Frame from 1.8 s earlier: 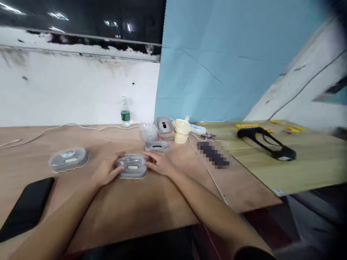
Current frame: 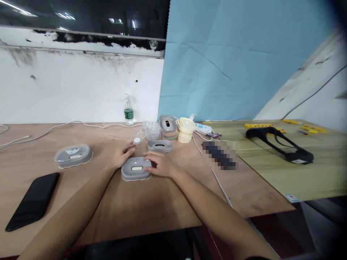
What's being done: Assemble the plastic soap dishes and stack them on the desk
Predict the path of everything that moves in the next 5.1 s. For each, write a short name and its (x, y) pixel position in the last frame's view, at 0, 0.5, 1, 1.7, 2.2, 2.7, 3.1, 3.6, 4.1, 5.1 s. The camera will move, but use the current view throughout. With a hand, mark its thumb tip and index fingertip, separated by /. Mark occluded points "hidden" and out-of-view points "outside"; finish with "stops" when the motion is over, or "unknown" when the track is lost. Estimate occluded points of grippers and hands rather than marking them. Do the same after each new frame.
gray slotted soap dish tray: (137, 168) (139, 166) (138, 163) (138, 161) (137, 151) (136, 150) (153, 142) (156, 143) (157, 144) (160, 144)
cream soap dish base: (136, 179) (139, 175) (138, 173) (141, 172) (139, 172) (139, 172) (139, 172) (139, 170) (138, 170) (181, 134)
left hand: (135, 148)/(136, 145) (133, 180)/(135, 155) (135, 177)/(133, 149) (135, 178)/(134, 151) (135, 166)/(133, 148) (143, 172)/(140, 151) (140, 172)/(141, 156) (142, 185)/(143, 159) (141, 181)/(144, 160) (129, 160)/(126, 144)
right hand: (145, 170)/(143, 160) (145, 177)/(142, 160) (144, 170)/(145, 158) (145, 163)/(147, 150) (149, 154)/(149, 155) (148, 163)/(143, 157) (160, 148)/(156, 144) (160, 147)/(158, 143) (161, 145)/(160, 143) (189, 145)/(188, 135)

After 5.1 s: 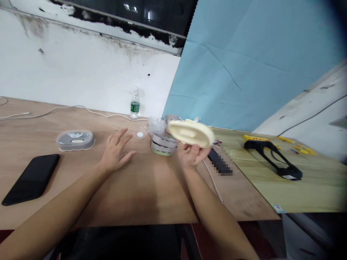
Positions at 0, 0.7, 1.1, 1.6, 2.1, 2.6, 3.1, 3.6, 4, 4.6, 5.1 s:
cream soap dish base: (190, 134) (189, 143) (186, 151) (185, 149) (189, 151) stops
clear plastic lid with round sticker: (75, 135) (89, 135) (115, 140) (126, 145) (138, 154) (139, 152) (146, 149) (128, 126) (140, 130) (144, 129) (144, 129)
gray slotted soap dish tray: (76, 140) (90, 140) (116, 144) (127, 149) (137, 160) (138, 161) (137, 160) (137, 160) (137, 160) (138, 159) (144, 152)
cream soap dish base: (76, 149) hidden hidden (129, 159) (138, 172) (139, 173) (136, 171) (136, 171) (136, 171) (138, 170) (154, 158)
left hand: (134, 152)/(133, 136) (107, 139)/(101, 132) (126, 151)/(126, 139) (131, 151)/(128, 137) (133, 170)/(135, 145) (134, 165)/(136, 144) (133, 152)/(134, 148) (121, 132)/(117, 126) (133, 130)/(131, 127) (135, 163)/(138, 148) (143, 165)/(140, 143)
right hand: (195, 146)/(195, 136) (191, 141)/(191, 140) (188, 141)/(188, 144) (189, 141)/(185, 143) (143, 172)/(142, 154) (147, 166)/(145, 149) (157, 152)/(156, 149) (152, 155)/(152, 147) (151, 157)/(149, 149) (143, 171)/(143, 148) (158, 159)/(156, 137)

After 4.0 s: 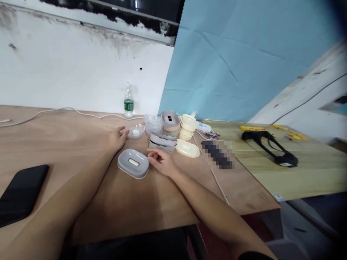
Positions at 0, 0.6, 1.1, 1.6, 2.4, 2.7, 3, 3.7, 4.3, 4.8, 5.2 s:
gray slotted soap dish tray: (133, 162) (135, 162) (141, 154) (134, 147) (129, 143) (132, 145) (132, 144) (133, 148) (171, 126) (164, 135) (164, 135)
cream soap dish base: (133, 175) (136, 175) (152, 162) (150, 152) (182, 146) (191, 144) (189, 146) (204, 154) stops
left hand: (128, 130)/(125, 127) (133, 166)/(135, 150) (141, 168)/(137, 145) (137, 160)/(122, 138) (131, 156)/(120, 137) (134, 158)/(124, 138) (134, 157)/(124, 138) (132, 168)/(138, 152) (136, 152)/(134, 140) (135, 153)/(131, 139) (136, 155)/(132, 147)
right hand: (149, 158)/(146, 151) (142, 174)/(140, 150) (157, 162)/(153, 137) (152, 153)/(152, 158) unknown

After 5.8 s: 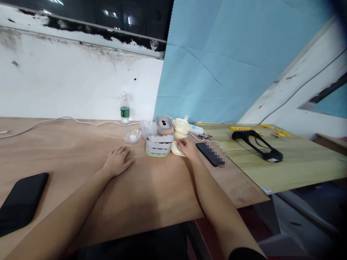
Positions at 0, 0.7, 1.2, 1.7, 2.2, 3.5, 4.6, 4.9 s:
cream soap dish base: (179, 148) (179, 149) (180, 148) (179, 148) (180, 148) hidden (140, 170) (136, 170)
left hand: (133, 159)/(130, 151) (133, 159)/(130, 151) (134, 160)/(131, 152) (133, 159)/(130, 151) (134, 160)/(130, 151) (134, 160)/(131, 152) (138, 164)/(141, 151) (138, 162)/(136, 153)

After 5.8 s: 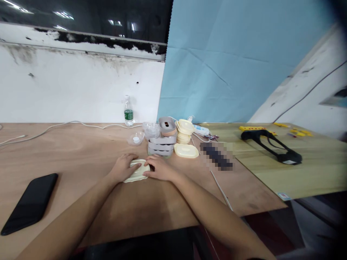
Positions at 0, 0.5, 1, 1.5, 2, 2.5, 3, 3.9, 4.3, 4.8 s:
clear plastic lid with round sticker: (136, 137) (136, 137) (136, 137) (136, 137) (136, 137) (136, 137) (136, 137) (130, 136) (137, 154) (139, 163)
gray slotted soap dish tray: (162, 141) (162, 141) (161, 140) (164, 141) (137, 160) (136, 169) stops
cream soap dish base: (137, 170) (138, 171) (133, 174) (133, 174) (133, 174) (133, 174) (134, 179) stops
left hand: (141, 164)/(139, 158) (141, 164)/(140, 158) (141, 165)/(140, 158) (140, 161)/(139, 157) (128, 165)/(126, 147) (129, 162)/(127, 164) (129, 160)/(126, 167) (122, 140)/(118, 137) (125, 149)/(124, 143) (129, 156)/(133, 153)
right hand: (144, 175)/(145, 166) (145, 169)/(146, 164) (174, 142)/(176, 137) (173, 144)/(176, 136) (153, 159)/(154, 151) (146, 160)/(146, 161) (145, 162)/(147, 165) (146, 162)/(146, 155) (146, 165)/(147, 150) (143, 182)/(143, 153)

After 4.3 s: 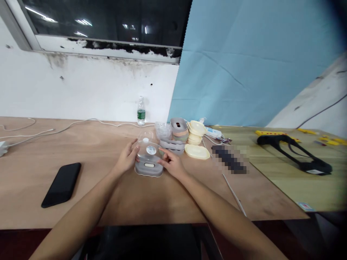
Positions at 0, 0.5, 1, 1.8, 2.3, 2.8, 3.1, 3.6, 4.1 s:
cream soap dish base: (197, 152) (197, 152) (197, 152) (197, 152) (197, 152) (191, 149) (193, 146) (192, 144) (155, 155)
clear plastic lid with round sticker: (150, 150) (152, 159) (150, 160) (138, 156) (126, 144) (113, 132) stops
gray slotted soap dish tray: (149, 165) (150, 165) (149, 166) (138, 161) (127, 149) (113, 137) stops
cream soap dish base: (149, 175) (149, 175) (148, 174) (140, 172) (131, 157) (124, 152) (120, 148) (112, 142) (112, 142)
left hand: (139, 145)/(138, 140) (142, 151)/(145, 150) (142, 158)/(144, 160) (134, 148)/(133, 143) (131, 154)/(134, 148) (121, 146)/(113, 135) (121, 145)/(110, 134) (147, 158)/(141, 137) (152, 169)/(150, 144)
right hand: (158, 161)/(159, 148) (155, 176)/(155, 150) (155, 175)/(152, 153) (168, 157)/(169, 145) (196, 140)/(196, 142) (185, 150)/(189, 150) (190, 150)/(192, 151) (190, 153)/(190, 156) (172, 151)/(172, 154)

